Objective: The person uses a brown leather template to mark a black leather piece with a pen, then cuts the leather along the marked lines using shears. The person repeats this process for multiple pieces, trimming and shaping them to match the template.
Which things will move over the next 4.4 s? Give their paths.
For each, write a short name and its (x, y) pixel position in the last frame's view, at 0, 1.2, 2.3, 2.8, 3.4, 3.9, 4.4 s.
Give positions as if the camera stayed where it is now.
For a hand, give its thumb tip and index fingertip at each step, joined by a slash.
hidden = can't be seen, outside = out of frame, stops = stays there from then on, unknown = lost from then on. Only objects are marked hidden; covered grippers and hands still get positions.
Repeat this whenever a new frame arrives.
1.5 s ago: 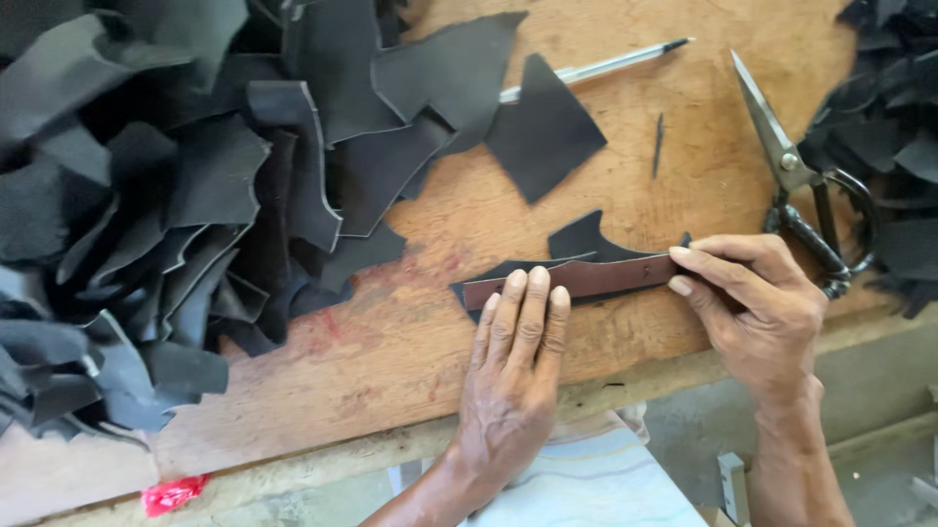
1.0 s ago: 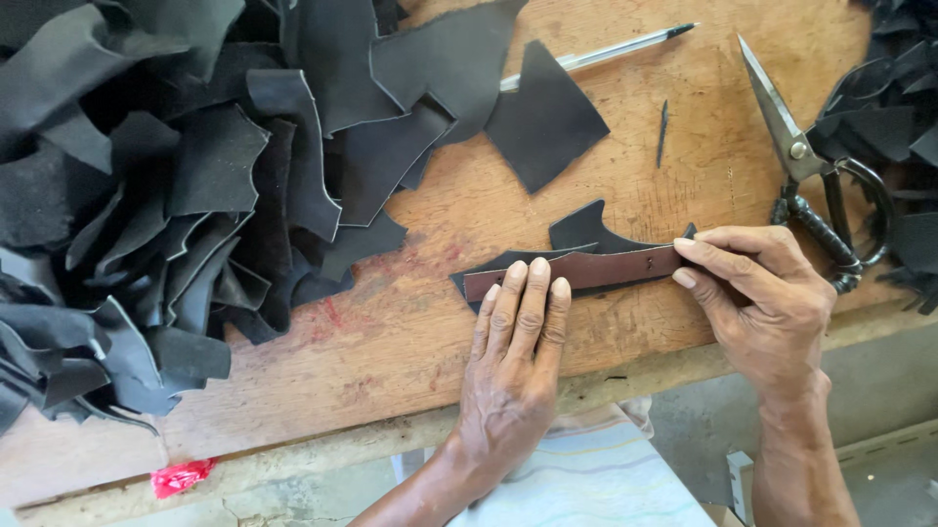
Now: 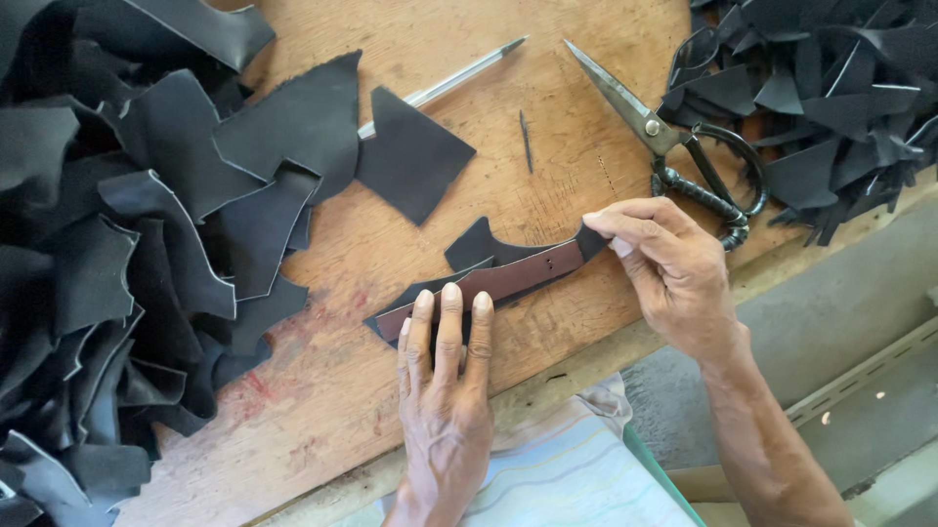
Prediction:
clear ballpoint pen: (444, 86) (444, 86) (503, 85) (711, 212) (648, 271) (655, 262) (645, 290)
left hand: (451, 376)/(479, 298) (437, 378)/(456, 285) (549, 361)/(511, 291) (555, 366)/(528, 291) stops
right hand: (613, 239)/(592, 219) (582, 256)/(591, 216) (552, 59)/(550, 61) (609, 237)/(611, 228) (572, 275)/(571, 261) (575, 274)/(572, 260) (570, 295)/(571, 274)

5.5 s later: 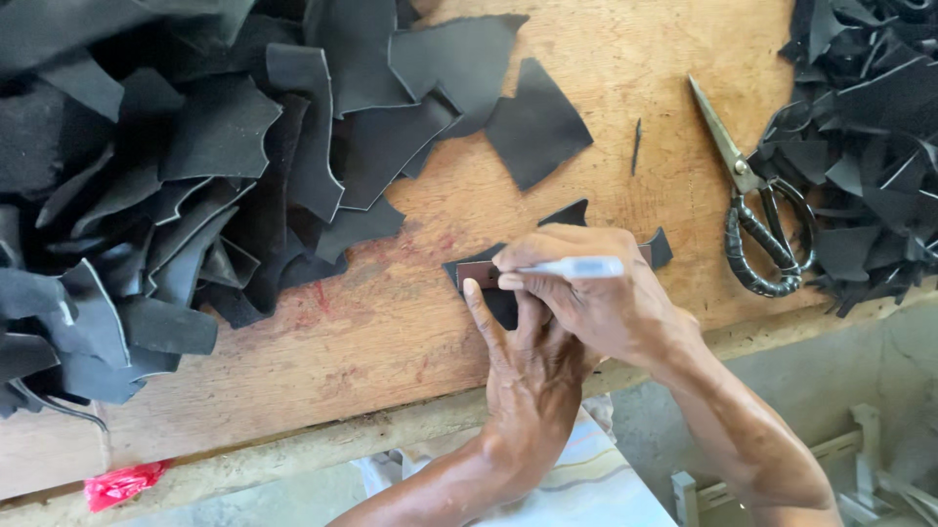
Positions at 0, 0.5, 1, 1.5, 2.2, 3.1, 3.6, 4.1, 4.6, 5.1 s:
clear ballpoint pen: (560, 269) (576, 278) (562, 278) (491, 271) (484, 279) (580, 241) (615, 230) (587, 245) (499, 250) (609, 238)
left hand: (564, 374)/(594, 321) (566, 379)/(589, 320) (565, 384)/(583, 329) (570, 376)/(572, 315) (565, 381)/(577, 322) (600, 358)/(578, 286) (604, 353)/(591, 275) (597, 358)/(572, 286) (602, 358)/(585, 285) (598, 354)/(587, 276)
right hand: (509, 281)/(507, 263) (511, 291)/(513, 271) (506, 291)/(506, 275) (466, 300)/(469, 283) (459, 301)/(467, 288) (539, 262)/(534, 240) (574, 252)/(572, 236) (552, 262)/(545, 246) (470, 275)/(466, 259) (570, 258)/(558, 239)

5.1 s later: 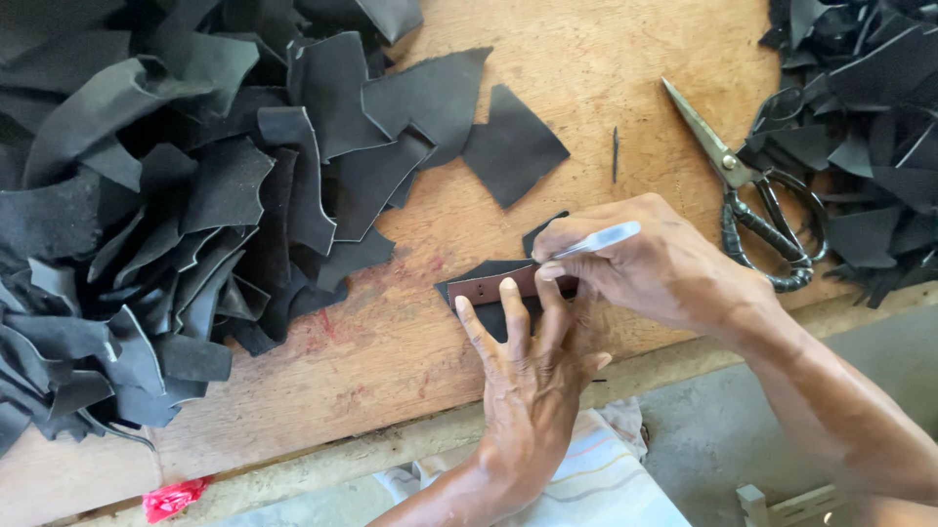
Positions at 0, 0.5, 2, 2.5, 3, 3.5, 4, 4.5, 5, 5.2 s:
clear ballpoint pen: (588, 244) (607, 237) (627, 244) (649, 247) (698, 238) (732, 244) (731, 251) (737, 285) (703, 313) (684, 313)
left hand: (603, 359)/(582, 282) (607, 358)/(586, 279) (599, 357)/(582, 273) (595, 356)/(584, 273) (594, 357)/(587, 271) (592, 355)/(589, 272) (540, 343)/(583, 267) (546, 295)/(597, 266) (555, 280)/(596, 266) (554, 271)/(594, 263)
right hand: (552, 267)/(538, 249) (568, 261)/(557, 244) (586, 262)/(581, 243) (601, 263)/(587, 246) (641, 259)/(638, 245) (664, 254)/(666, 239) (663, 274)/(663, 260) (658, 296)/(664, 277) (619, 307)/(625, 292) (602, 309)/(610, 297)

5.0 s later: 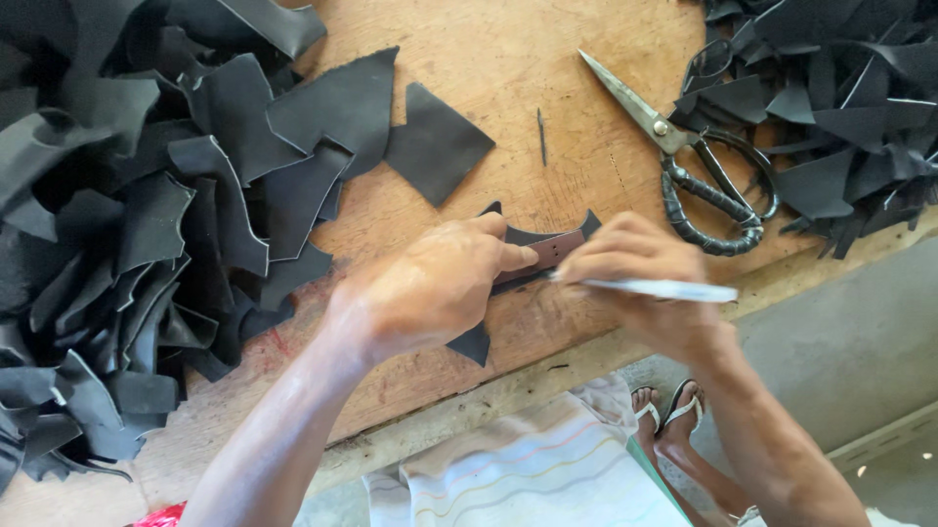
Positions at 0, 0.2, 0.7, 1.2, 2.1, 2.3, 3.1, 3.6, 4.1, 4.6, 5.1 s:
brown leather template strip: (545, 253) (545, 253) (545, 253) (545, 253) (545, 253) (545, 253) (523, 264) (597, 267) stops
clear ballpoint pen: (645, 288) (625, 292) (686, 266) (582, 297) (484, 324) (483, 328) (530, 241) (716, 157) (583, 235) (572, 260) (576, 254)
left hand: (491, 274)/(537, 253) (490, 265)/(536, 250) (471, 273)/(534, 250) (475, 266)/(531, 260) (484, 265)/(542, 245) (478, 266)/(537, 245) (469, 302)/(489, 248) (486, 307)/(487, 253) (479, 298)/(486, 256) stops
right hand: (564, 292)/(565, 277) (547, 296)/(550, 283) (606, 275)/(613, 256) (525, 307)/(522, 283) (454, 315)/(434, 305) (443, 319)/(426, 303) (547, 279)/(551, 229) (706, 209)/(718, 190) (529, 249)/(530, 239) (519, 267)/(525, 254) (521, 261)/(526, 249)

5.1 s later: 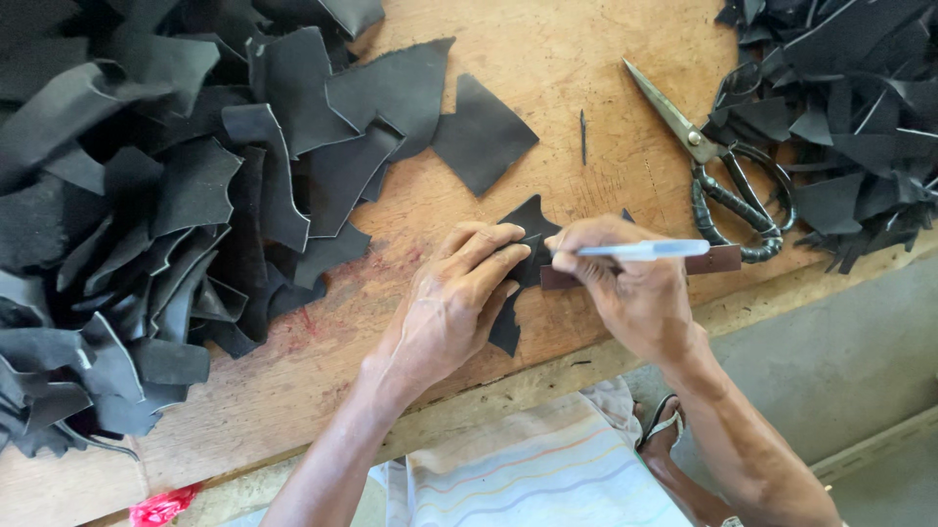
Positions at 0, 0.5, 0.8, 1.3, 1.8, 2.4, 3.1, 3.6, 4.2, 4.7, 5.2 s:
clear ballpoint pen: (627, 250) (606, 72) (563, 91) stops
black-handled metal shears: (701, 146) (701, 146) (701, 146) (708, 145) (788, 81) (724, 268) (643, 316) (638, 320) (636, 321) (627, 320) (621, 319)
black leather piece with curved notch: (538, 236) (538, 236) (556, 243) (545, 214) (524, 193) (523, 194) (502, 187) (517, 204) (519, 195) (507, 194) (516, 205)
triangular black leather piece: (501, 322) (454, 281) (437, 293) stops
left hand: (509, 291)/(524, 249) (469, 285)/(458, 234) (531, 275)/(508, 199) (524, 226)/(517, 187) (486, 190)/(491, 161) (478, 188)/(488, 159) (462, 182)/(465, 146) (478, 195)/(487, 161) (409, 158)/(494, 158) (545, 192)/(552, 185) (558, 207)/(556, 183)
right hand: (557, 258)/(563, 247) (566, 141)/(588, 128) (670, 160)/(687, 141) (744, 233)/(759, 185) (766, 184)/(796, 153) (699, 341)/(685, 317) (627, 369)/(631, 354) (618, 366)/(628, 369) (617, 363)/(626, 370) (607, 370)/(615, 374) (603, 371)/(609, 369)

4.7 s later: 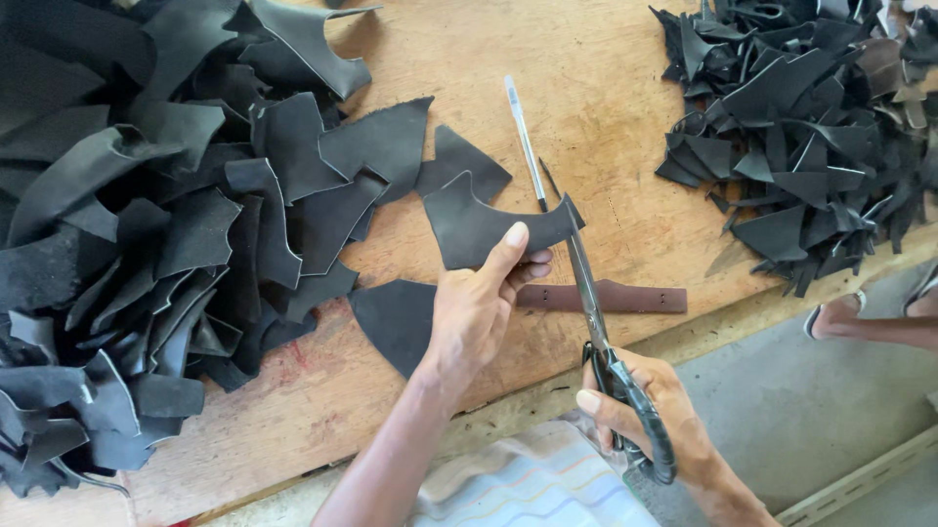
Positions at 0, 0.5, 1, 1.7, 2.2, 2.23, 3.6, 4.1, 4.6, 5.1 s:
black-handled metal shears: (599, 348) (592, 347) (593, 350) (592, 352) (594, 362) (594, 361) (638, 324) (615, 365) (602, 373) (590, 379)
black leather piece with curved notch: (484, 234) (492, 244) (499, 251) (502, 252) (511, 258) (510, 258) (509, 245) (510, 223) stops
left hand: (517, 232)/(525, 225) (530, 245)/(529, 223) (539, 259)/(531, 231) (541, 259)/(534, 233) (548, 266)/(543, 241) (549, 266)/(543, 240) (546, 265)/(538, 253) (537, 253)/(539, 249) (513, 254)/(509, 218) (513, 260)/(499, 216)
right hand: (584, 397)/(593, 402) (578, 398)/(586, 396) (577, 395)/(588, 401) (573, 400)/(586, 402) (577, 399)/(585, 410) (576, 400)/(585, 410) (629, 394)/(617, 388) (612, 422)/(603, 413) (599, 422)/(588, 418) (606, 440)/(575, 422)

